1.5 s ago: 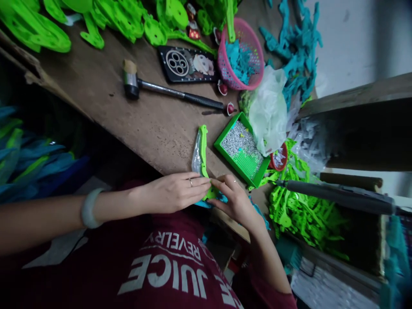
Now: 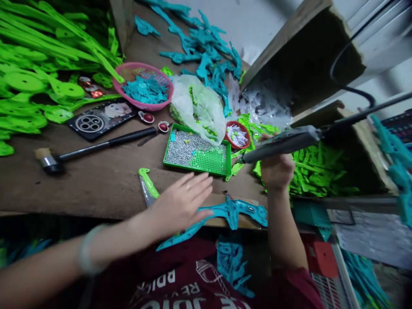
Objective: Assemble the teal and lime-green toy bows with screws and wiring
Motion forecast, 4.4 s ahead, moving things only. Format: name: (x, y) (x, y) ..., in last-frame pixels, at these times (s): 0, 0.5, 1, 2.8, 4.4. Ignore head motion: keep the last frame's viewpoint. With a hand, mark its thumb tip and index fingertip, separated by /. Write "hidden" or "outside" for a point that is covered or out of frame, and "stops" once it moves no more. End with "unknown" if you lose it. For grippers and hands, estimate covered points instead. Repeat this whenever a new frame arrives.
gray electric screwdriver: (281, 145) (272, 136) (249, 133) (279, 208) (217, 215)
teal bow body: (227, 211) (227, 211) (227, 211) (211, 218) (246, 200)
green bow limb with clear blade: (149, 187) (149, 187) (159, 180) (165, 190) (159, 192)
left hand: (211, 211)/(212, 190) (212, 166)/(214, 155) (194, 205)/(202, 198) (191, 228)/(197, 210) (190, 234)/(196, 224)
right hand: (286, 153)/(275, 140) (258, 142)/(250, 132) (236, 132)/(232, 126) (217, 194)/(208, 195) (169, 207)/(168, 195)

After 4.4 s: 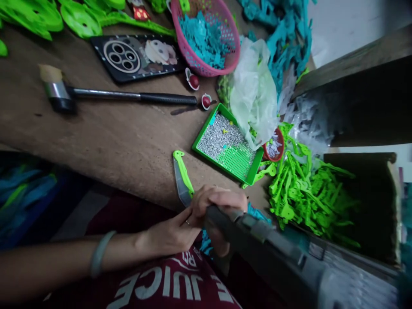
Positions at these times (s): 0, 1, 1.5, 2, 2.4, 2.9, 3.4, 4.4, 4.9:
gray electric screwdriver: (267, 253) (311, 153) (317, 146) (379, 187) (402, 202) (378, 225) stops
teal bow body: (254, 212) (233, 211) (221, 218) (219, 216) (215, 202) (199, 194) (196, 195) (228, 232) (240, 215)
green bow limb with clear blade: (184, 180) (183, 184) (185, 184) (184, 184) (147, 143) (138, 166) stops
left hand: (198, 230)/(205, 222) (199, 230)/(210, 212) (201, 229)/(212, 212) (202, 229)/(212, 212) (171, 217)/(188, 189) (221, 229)/(233, 225) (215, 226)/(227, 227) (265, 266)/(259, 255) (312, 190)/(319, 186)
right hand: (212, 220)/(210, 202) (281, 146)/(279, 141) (253, 145)/(249, 125) unknown

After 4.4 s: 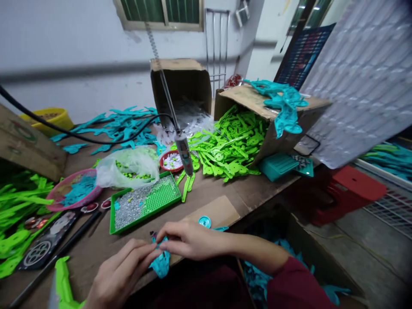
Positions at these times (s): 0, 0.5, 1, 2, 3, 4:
teal bow body: (161, 257) (181, 230) (158, 250) (152, 256) stops
green bow limb half: hidden hidden hidden (138, 235) (154, 249) (149, 292)
left hand: (151, 257)/(156, 252) (214, 150)/(215, 143) (137, 162)/(145, 161) (142, 221)/(161, 214) (156, 272)/(167, 268) (166, 276)/(159, 294)
right hand: (161, 249)/(159, 249) (191, 227)/(189, 232) (193, 215)/(194, 222) (138, 227)/(136, 230) (172, 218)/(171, 222) (159, 268)/(159, 274)

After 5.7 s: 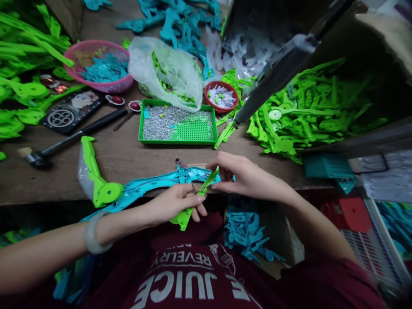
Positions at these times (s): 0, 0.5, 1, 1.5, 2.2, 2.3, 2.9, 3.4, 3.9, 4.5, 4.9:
green bow limb half: (198, 194) (188, 171) (198, 181) (191, 176) (193, 184) (193, 185) (190, 177) (187, 175) (191, 175) (190, 171) (195, 170)
thin red and blue wires: (195, 185) (169, 156) (185, 173) (200, 190) (201, 190) (201, 189) (203, 191) (200, 188) (200, 179) (188, 186) hidden
left hand: (210, 198)/(206, 205) (193, 176)/(191, 198) (192, 188)/(187, 200) (193, 191)/(200, 184) (192, 191)/(202, 196) (190, 191)/(202, 199) (186, 187)/(200, 177) (187, 182)/(197, 191) (187, 187)/(199, 177) (182, 183)/(185, 183) (182, 186)/(186, 186)
right hand: (211, 185)/(207, 173) (208, 178)/(210, 185) (197, 196)/(187, 187) (207, 167)/(211, 171) (208, 166)/(205, 172) (209, 167)/(205, 173) (220, 170)/(218, 176) (217, 174)/(215, 180) (193, 179)/(203, 169) (182, 186)/(189, 179) (182, 186)/(191, 182)

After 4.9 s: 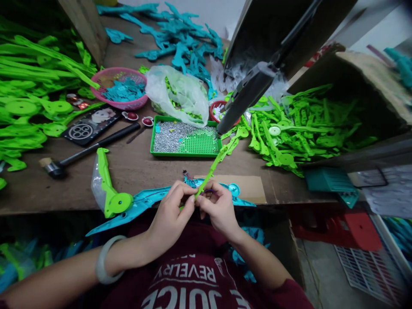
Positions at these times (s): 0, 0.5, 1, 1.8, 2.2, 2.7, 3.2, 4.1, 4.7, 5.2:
green bow limb half: (205, 182) (201, 181) (200, 182) (205, 181) (199, 174) (194, 177) (196, 180) (210, 181) (206, 188) (180, 178)
thin red and blue wires: hidden hidden hidden hidden (197, 197) (195, 196) hidden hidden (213, 214) (203, 207)
left hand: (192, 197)/(196, 197) (192, 199)/(195, 197) (189, 201)/(192, 202) (197, 198)/(198, 197) (193, 192)/(193, 187) (191, 189)/(193, 181) (191, 194)/(195, 185) (197, 197)/(206, 190) (199, 200)/(204, 194) (180, 187)/(181, 182)
right hand: (193, 197)/(200, 193) (194, 197)/(197, 192) (191, 200)/(197, 197) (198, 195)/(200, 190) (202, 201)/(202, 206) (200, 202)/(200, 209) (194, 194)/(197, 184) (205, 188)/(207, 185) (223, 173)/(221, 170) (184, 172)/(183, 176)

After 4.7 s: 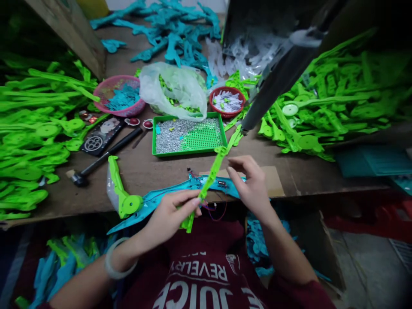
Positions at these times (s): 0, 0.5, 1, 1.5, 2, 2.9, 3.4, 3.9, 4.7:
green bow limb half: (207, 185) (182, 177) (185, 177) (185, 177) (186, 177) (170, 175) (179, 167) (185, 166) (180, 166)
thin red and blue wires: (216, 212) (209, 204) (211, 201) (210, 201) (209, 200) (204, 203) (207, 203) (212, 197) (208, 195)
left hand: (199, 198)/(205, 191) (182, 186)/(185, 180) (183, 187)/(185, 181) (183, 187)/(186, 182) (183, 186)/(187, 180) (171, 179)/(174, 176) (185, 177)/(185, 172) (191, 175)/(190, 168) (185, 174)/(185, 169)
right hand: (224, 168)/(221, 164) (187, 170)/(187, 174) (185, 168)/(187, 173) (186, 170)/(187, 172) (187, 170)/(185, 172) (189, 172)/(188, 169) (192, 176)/(188, 173) (199, 171)/(197, 168) (225, 189)/(219, 184)

